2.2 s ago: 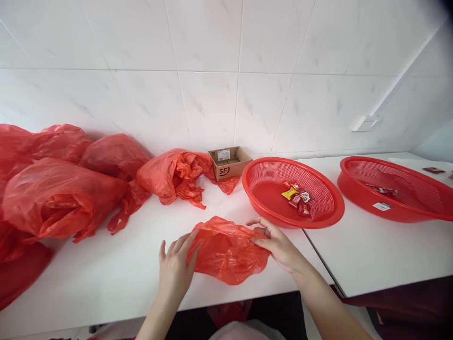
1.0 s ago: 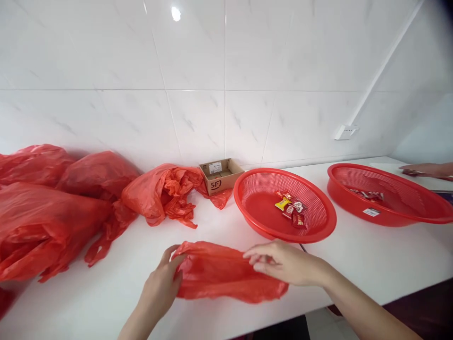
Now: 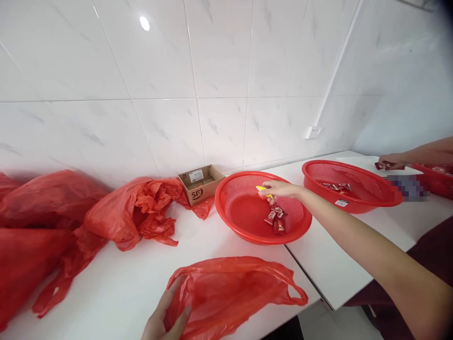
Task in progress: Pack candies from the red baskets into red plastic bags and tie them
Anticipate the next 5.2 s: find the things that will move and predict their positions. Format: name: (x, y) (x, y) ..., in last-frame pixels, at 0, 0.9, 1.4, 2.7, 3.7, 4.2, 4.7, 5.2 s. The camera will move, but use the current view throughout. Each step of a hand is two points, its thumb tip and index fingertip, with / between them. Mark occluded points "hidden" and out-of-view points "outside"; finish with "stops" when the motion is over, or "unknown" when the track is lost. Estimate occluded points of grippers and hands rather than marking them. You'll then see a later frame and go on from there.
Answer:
red plastic bag: (230, 293) (225, 284) (229, 285) (226, 295) (222, 292) (223, 294) stops
yellow wrapped candy: (263, 190) (215, 268) stops
red candy with white label: (271, 216) (270, 221) (244, 213) (214, 305) stops
dark red snack packet: (280, 225) (280, 225) (280, 225) (254, 226) (216, 284) stops
red candy with gold lettering: hidden hidden (258, 229) (248, 225) (199, 297) stops
small red and gold candy: (260, 200) (260, 200) (260, 200) (260, 200) (252, 192) (262, 202) stops
left hand: (184, 297)/(183, 276) (194, 293)/(194, 270) (191, 291)/(186, 266) (193, 308)/(186, 277) (188, 297)/(179, 268) (187, 298)/(177, 272) (184, 299)/(175, 273) (184, 302)/(177, 274)
right hand: (258, 193)/(263, 194) (278, 232)/(271, 218) (238, 222)/(239, 224) (257, 235)/(249, 229) (247, 201)/(248, 194) (259, 211)/(259, 203) (258, 208)/(259, 206) (261, 208)/(258, 202)

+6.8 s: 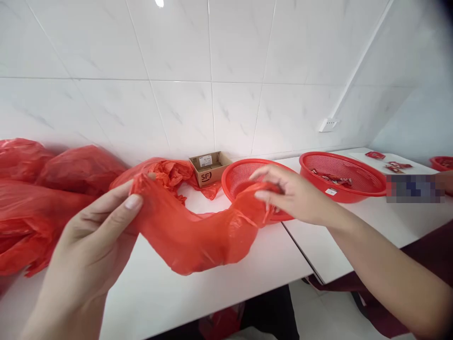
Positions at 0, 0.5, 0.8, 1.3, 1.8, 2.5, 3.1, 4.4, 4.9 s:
red plastic bag: (202, 234) (197, 239) (212, 240) (209, 246) (209, 239) (178, 230) (176, 249) (194, 252) (202, 242)
left hand: (133, 196)/(139, 175) (148, 248)/(138, 222) unknown
right hand: (261, 186)/(257, 176) (258, 209)/(258, 189) (226, 269)/(228, 241) unknown

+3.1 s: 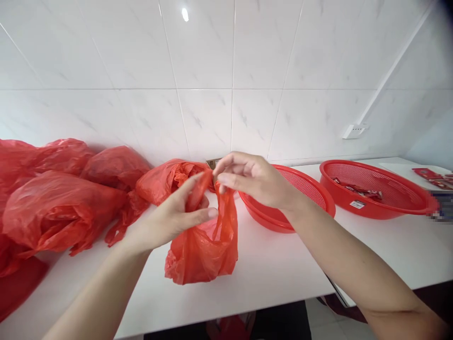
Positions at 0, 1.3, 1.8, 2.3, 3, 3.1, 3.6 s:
red plastic bag: (204, 246) (215, 251) (219, 242) (218, 251) (219, 248) (220, 248) (212, 261)
left hand: (207, 208)/(207, 175) (195, 220)/(205, 217) (206, 229)/(213, 229) (196, 236)/(203, 236) (203, 236)/(210, 228) (203, 234)/(210, 224) (178, 251)/(183, 257)
right hand: (225, 175)/(222, 174) (237, 214)/(242, 227) (233, 223)/(232, 228) (238, 225)/(238, 229) (227, 225)/(227, 228) (227, 224)/(227, 226) (243, 238)/(250, 251)

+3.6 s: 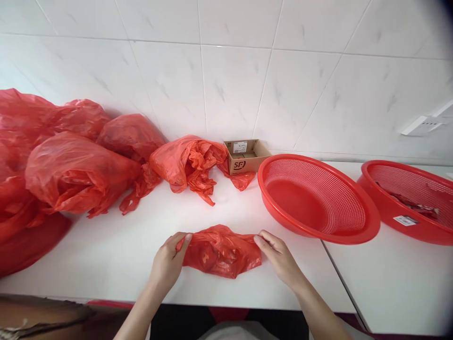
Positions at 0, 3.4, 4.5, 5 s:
red plastic bag: hidden (214, 188) (207, 198) (271, 214)
left hand: (187, 234)/(192, 240) (176, 195)/(176, 187) (205, 214)/(200, 204) (171, 219)/(177, 224)
right hand: (258, 236)/(264, 250) (355, 275)/(346, 261) (209, 208)/(212, 208) (298, 213)/(308, 229)

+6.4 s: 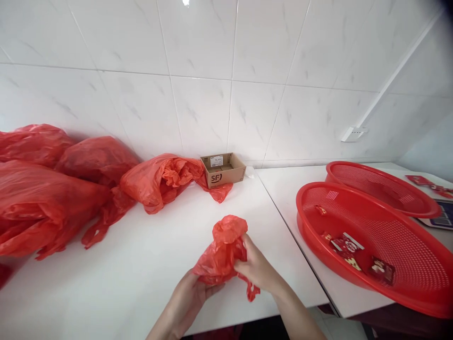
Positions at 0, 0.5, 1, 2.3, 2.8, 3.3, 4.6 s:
red plastic bag: (225, 253) (218, 243) (216, 255) hidden hidden hidden (235, 261)
red candy packet with white edges: (351, 244) (351, 244) (351, 244) hidden (295, 219) (297, 221) (254, 249)
left hand: (206, 261)/(219, 259) (196, 257)/(191, 247) (179, 247)/(188, 238) unknown
right hand: (239, 255)/(233, 230) (248, 245)/(240, 221) (271, 251)/(259, 226) (294, 237)/(282, 213) (307, 227)/(292, 215) (309, 230)/(291, 208) (255, 266)/(238, 250)

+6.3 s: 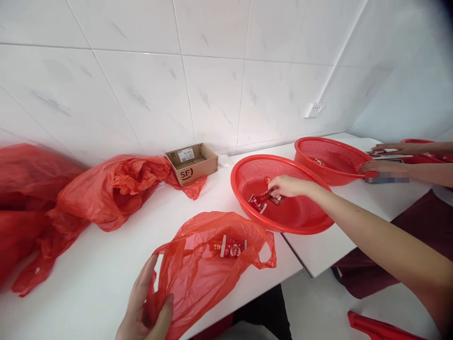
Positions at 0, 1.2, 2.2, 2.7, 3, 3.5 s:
red plastic bag: (205, 264) hidden (191, 264) (188, 262) (170, 255) (133, 306)
dark red snack packet: (273, 195) (202, 262) (202, 262) hidden hidden hidden
red candy with white label: (258, 203) (265, 184) (186, 239) hidden hidden hidden
right hand: (272, 194)/(274, 197) (262, 187)/(262, 183) (257, 267)/(241, 263) (247, 187)/(225, 184) (239, 152)/(222, 148) (107, 199)/(84, 193)

